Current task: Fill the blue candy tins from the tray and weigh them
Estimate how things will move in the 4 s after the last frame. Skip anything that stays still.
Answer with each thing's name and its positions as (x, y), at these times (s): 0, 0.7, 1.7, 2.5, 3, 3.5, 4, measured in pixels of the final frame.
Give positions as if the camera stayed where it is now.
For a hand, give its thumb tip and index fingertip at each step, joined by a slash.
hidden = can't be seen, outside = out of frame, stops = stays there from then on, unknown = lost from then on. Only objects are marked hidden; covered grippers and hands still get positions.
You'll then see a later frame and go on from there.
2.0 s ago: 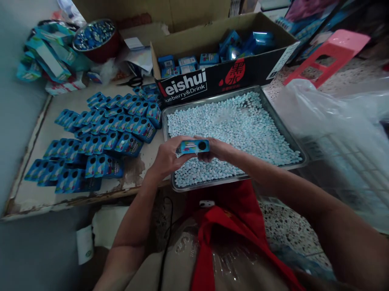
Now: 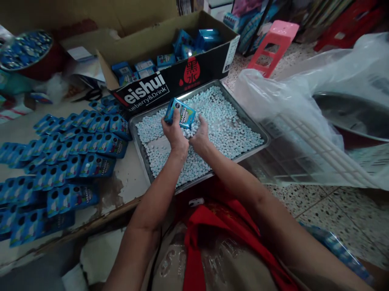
blue candy tin: (181, 114) (165, 126) (157, 127) (150, 132) (158, 142) (156, 135) (148, 131)
left hand: (171, 110)/(169, 112) (175, 129)/(166, 123) (164, 123)/(156, 122) (159, 135)/(149, 131) (169, 141)/(161, 139) (164, 137)/(155, 132) (157, 135)/(148, 129)
right hand: (194, 112)/(182, 116) (176, 72)/(171, 89) (180, 121)/(177, 117) (171, 126)/(176, 128) (165, 90)/(161, 105) (170, 104)/(165, 110) (169, 154)/(165, 145)

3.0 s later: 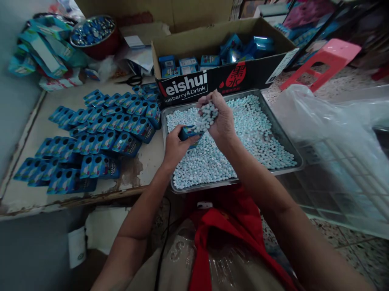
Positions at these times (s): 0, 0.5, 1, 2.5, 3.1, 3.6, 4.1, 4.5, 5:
blue candy tin: (190, 134) (188, 127) (181, 123) (196, 129) (201, 133) (140, 143) (146, 134) (151, 127) (148, 129)
left hand: (199, 136)/(190, 132) (193, 131)/(185, 124) (187, 128)/(179, 120) (202, 134)/(194, 126) (208, 136)/(199, 129) (141, 144)/(129, 141) (159, 139)/(159, 126) (161, 137)/(151, 126) (194, 122)/(187, 115)
right hand: (216, 84)/(203, 99) (216, 99)/(204, 105) (190, 149)/(188, 139) (227, 115)/(229, 113) (223, 121)/(224, 119) (217, 121)/(215, 117) (224, 111)/(228, 110) (253, 101)/(255, 101) (238, 114)/(238, 109)

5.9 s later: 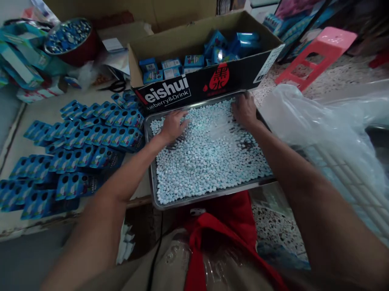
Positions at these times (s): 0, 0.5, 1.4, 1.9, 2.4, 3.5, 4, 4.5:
blue candy tin: (153, 77) (153, 77) (151, 81) (151, 83) (162, 142) (177, 139) (159, 132) (156, 133)
left hand: (186, 122)/(189, 117) (207, 124)/(205, 119) unknown
right hand: (235, 103)/(235, 99) (218, 104)/(221, 103) (188, 177)/(179, 152) (182, 173)/(172, 156) (184, 144)/(188, 149) (196, 101)/(192, 123) (192, 188)/(182, 159) (181, 153)/(186, 153)

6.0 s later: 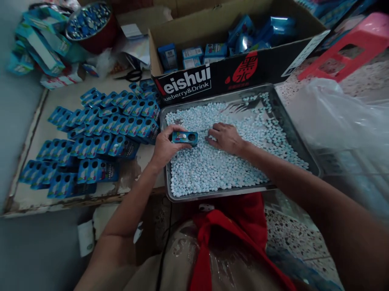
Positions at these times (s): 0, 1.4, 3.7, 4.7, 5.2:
blue candy tin: (184, 139) (197, 134) hidden hidden hidden
blue candy tin: (192, 63) (192, 63) (166, 128) (183, 131) (199, 119)
blue candy tin: (214, 61) (214, 61) hidden (256, 150) (256, 150)
left hand: (197, 145)/(185, 133) (206, 141)/(194, 128) (152, 124)/(149, 116) (171, 127)/(175, 132) (181, 119)/(192, 118)
right hand: (203, 139)/(207, 137) (235, 112)/(236, 117) unknown

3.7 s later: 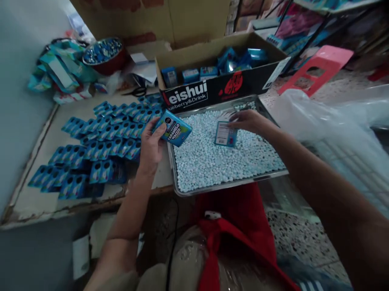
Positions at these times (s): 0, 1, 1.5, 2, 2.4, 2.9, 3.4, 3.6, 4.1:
blue candy tin: (174, 129) (186, 134) (198, 125) (184, 117) (195, 125) (194, 127) (198, 124) (189, 125) (178, 129)
left hand: (164, 124)/(159, 120) (176, 130)/(178, 136) (184, 125)/(193, 124) (193, 117)/(182, 113) (201, 129)/(194, 122) (203, 128)/(194, 122) (205, 128)/(196, 121) (197, 127)/(186, 120) (184, 126)/(173, 123)

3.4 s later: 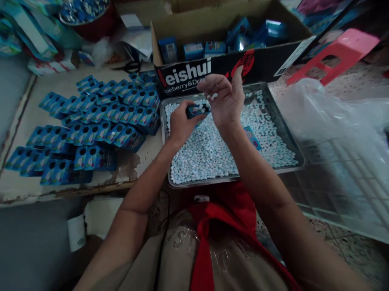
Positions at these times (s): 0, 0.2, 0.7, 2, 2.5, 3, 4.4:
blue candy tin: (197, 111) (187, 111) (173, 115) (188, 121) (179, 126) (190, 134) (190, 130)
left hand: (204, 117)/(196, 107) (196, 114)/(184, 106) (181, 113)/(168, 107) (198, 128)/(191, 116) (187, 132)/(177, 122) (197, 140)/(189, 129) (196, 137)/(186, 125)
right hand: (242, 61)/(209, 78) (213, 126)/(207, 111) (187, 145)/(187, 134) (253, 73)/(212, 94) (188, 122)/(187, 115) (220, 97)/(214, 112) (208, 124)/(206, 120)

